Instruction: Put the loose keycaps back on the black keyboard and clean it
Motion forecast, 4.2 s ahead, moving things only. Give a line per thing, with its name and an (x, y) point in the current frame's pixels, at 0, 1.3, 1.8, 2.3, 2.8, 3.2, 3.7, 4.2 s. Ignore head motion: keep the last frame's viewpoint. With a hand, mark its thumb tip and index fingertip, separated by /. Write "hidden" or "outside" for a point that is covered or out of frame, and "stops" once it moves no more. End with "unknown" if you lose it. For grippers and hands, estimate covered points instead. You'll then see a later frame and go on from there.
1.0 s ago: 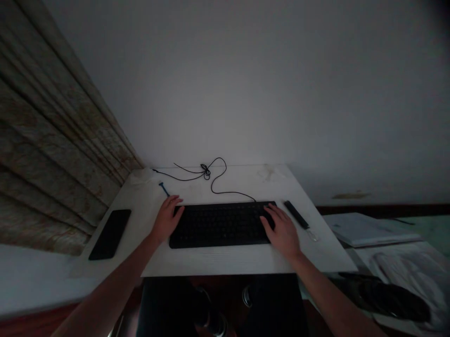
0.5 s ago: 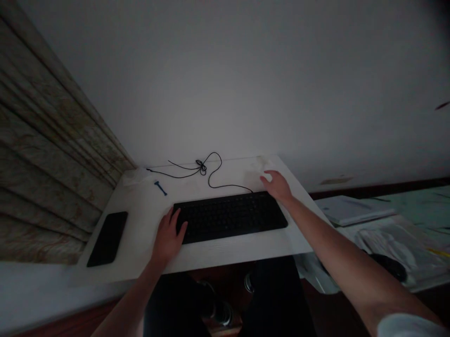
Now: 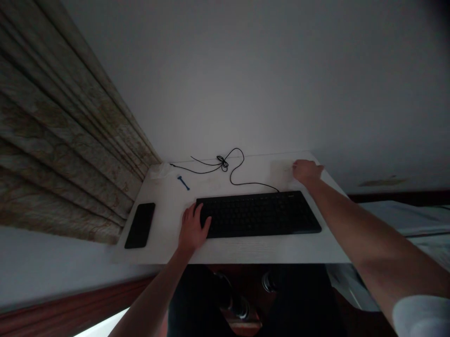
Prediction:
crumpled white tissue: (298, 169) (290, 199) (209, 209) (249, 207) (201, 205) (196, 214) (200, 209) (203, 209)
left hand: (208, 219)/(202, 204) (203, 235)/(199, 214) (203, 237)/(195, 210) (204, 237)/(194, 210) (204, 237)/(194, 210) (199, 234)/(193, 210) (200, 234)/(195, 212) (200, 235)/(198, 218)
right hand: (294, 167)/(293, 168) (279, 205)/(282, 194) (193, 223)/(200, 207) (232, 211)/(235, 198) (196, 219)/(195, 206) (194, 234)/(192, 217) (213, 210)/(201, 201) (211, 210)/(206, 208)

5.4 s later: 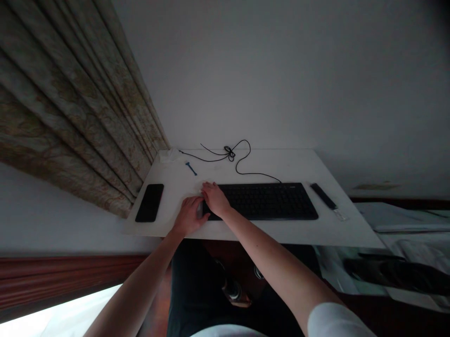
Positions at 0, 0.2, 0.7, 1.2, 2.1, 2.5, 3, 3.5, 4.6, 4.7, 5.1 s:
crumpled white tissue: (207, 186) (208, 190) (201, 187) (255, 189) (291, 188) (208, 189) (256, 190) (205, 190) (293, 185) (299, 185) (297, 188)
right hand: (204, 192)/(200, 193) (209, 194)/(203, 191) (203, 195)/(198, 193) (256, 193)/(246, 189) (292, 192)/(282, 190) (210, 196)/(206, 197) (260, 199)/(249, 195) (208, 200)/(203, 202) (301, 197)/(291, 193) (305, 198)/(294, 193) (305, 200)/(293, 193)

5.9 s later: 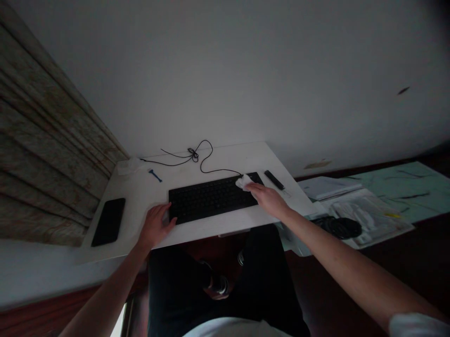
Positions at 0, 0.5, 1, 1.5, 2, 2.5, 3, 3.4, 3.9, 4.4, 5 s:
crumpled white tissue: (244, 183) (252, 193) (255, 194) (258, 185) (258, 179) (261, 184) (210, 184) (185, 185) (180, 194) (164, 207) (189, 208)
left hand: (174, 217)/(172, 205) (173, 218)/(172, 205) (173, 218)/(172, 205) (174, 218)/(172, 205) (174, 219)/(172, 205) (177, 223)/(172, 204) (177, 224)/(168, 199) (177, 223)/(168, 199) (177, 223)/(171, 212) (159, 215)/(165, 218) (168, 213)/(173, 203)
right hand: (254, 194)/(241, 188) (264, 205)/(248, 198) (268, 207)/(252, 201) (267, 199)/(256, 192) (262, 187)/(252, 180) (266, 198)/(257, 188) (208, 196)/(197, 192) (180, 197)/(177, 188) (184, 194)/(178, 189) (169, 217)/(160, 213) (197, 224)/(184, 217)

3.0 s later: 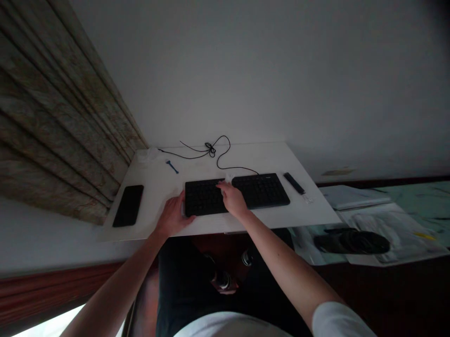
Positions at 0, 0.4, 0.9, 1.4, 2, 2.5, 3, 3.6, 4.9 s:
crumpled white tissue: (228, 181) (203, 178) (196, 187) (180, 198) (205, 202) (199, 198) (242, 196) (265, 190) (278, 197)
left hand: (193, 216)/(186, 191) (193, 215)/(185, 191) (192, 215)/(187, 204) (176, 205)/(181, 209) (184, 205)/(190, 195) stops
right hand: (224, 192)/(213, 187) (197, 190)/(194, 181) (201, 187)/(194, 182) (185, 208)/(177, 203) (213, 219)/(199, 210) (200, 214)/(190, 207) (255, 212)/(242, 203) (265, 205)/(259, 193) (294, 216)/(275, 205)

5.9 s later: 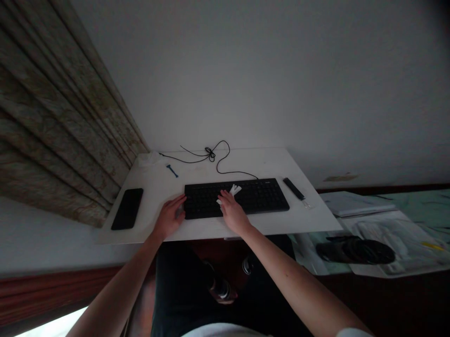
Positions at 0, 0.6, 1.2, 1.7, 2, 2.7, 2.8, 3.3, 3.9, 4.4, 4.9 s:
crumpled white tissue: (233, 192) (197, 198) (195, 205) (230, 199) (263, 196) (192, 196) (186, 197) (224, 194) (282, 186) (241, 186) (183, 193)
right hand: (222, 206)/(215, 197) (195, 206)/(194, 191) (197, 211)/(188, 203) (237, 206)/(227, 200) (269, 203)/(260, 195) (199, 200)/(191, 192) (189, 204)/(182, 196) (231, 203)/(223, 195) (286, 190)/(279, 183) (239, 187)/(238, 189) (184, 199)/(180, 195)

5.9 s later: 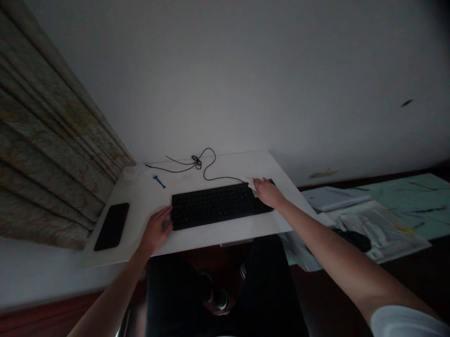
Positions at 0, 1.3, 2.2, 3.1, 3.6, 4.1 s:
crumpled white tissue: (252, 185) (178, 215) (165, 217) (247, 210) (266, 199) (243, 183)
left hand: (169, 223)/(173, 208) (168, 222)/(174, 210) (159, 219)/(164, 206) (172, 221)/(174, 208) stops
right hand: (258, 189)/(251, 186) (178, 231)/(173, 222) (169, 232)/(164, 226) (261, 224)/(243, 216) (273, 203)/(269, 203) (245, 184)/(244, 189)

